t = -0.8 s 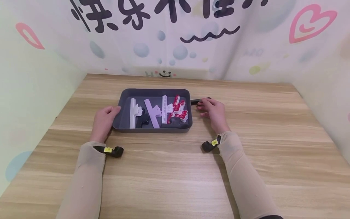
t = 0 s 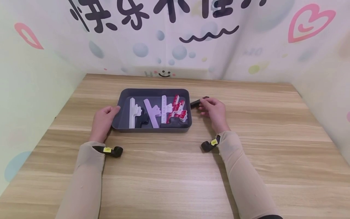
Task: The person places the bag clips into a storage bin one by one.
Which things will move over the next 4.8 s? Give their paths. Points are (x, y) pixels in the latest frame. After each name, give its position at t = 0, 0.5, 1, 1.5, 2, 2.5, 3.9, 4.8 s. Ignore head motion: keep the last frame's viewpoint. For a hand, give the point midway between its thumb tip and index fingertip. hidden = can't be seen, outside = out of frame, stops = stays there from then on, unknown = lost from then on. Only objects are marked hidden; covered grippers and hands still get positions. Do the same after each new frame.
black bag clip: (199, 102) (199, 101) (200, 98) (199, 95) (194, 94) (186, 95) (170, 105) (168, 109)
right hand: (201, 100) (202, 99) (203, 98) (203, 96) (200, 92) (191, 92) (174, 102) (171, 107)

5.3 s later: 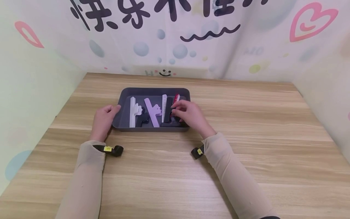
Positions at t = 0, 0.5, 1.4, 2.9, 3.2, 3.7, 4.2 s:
black bag clip: (169, 109) (169, 110) (165, 113) (162, 114) (161, 115) (161, 116) hidden
right hand: (172, 110) (171, 111) (167, 115) stops

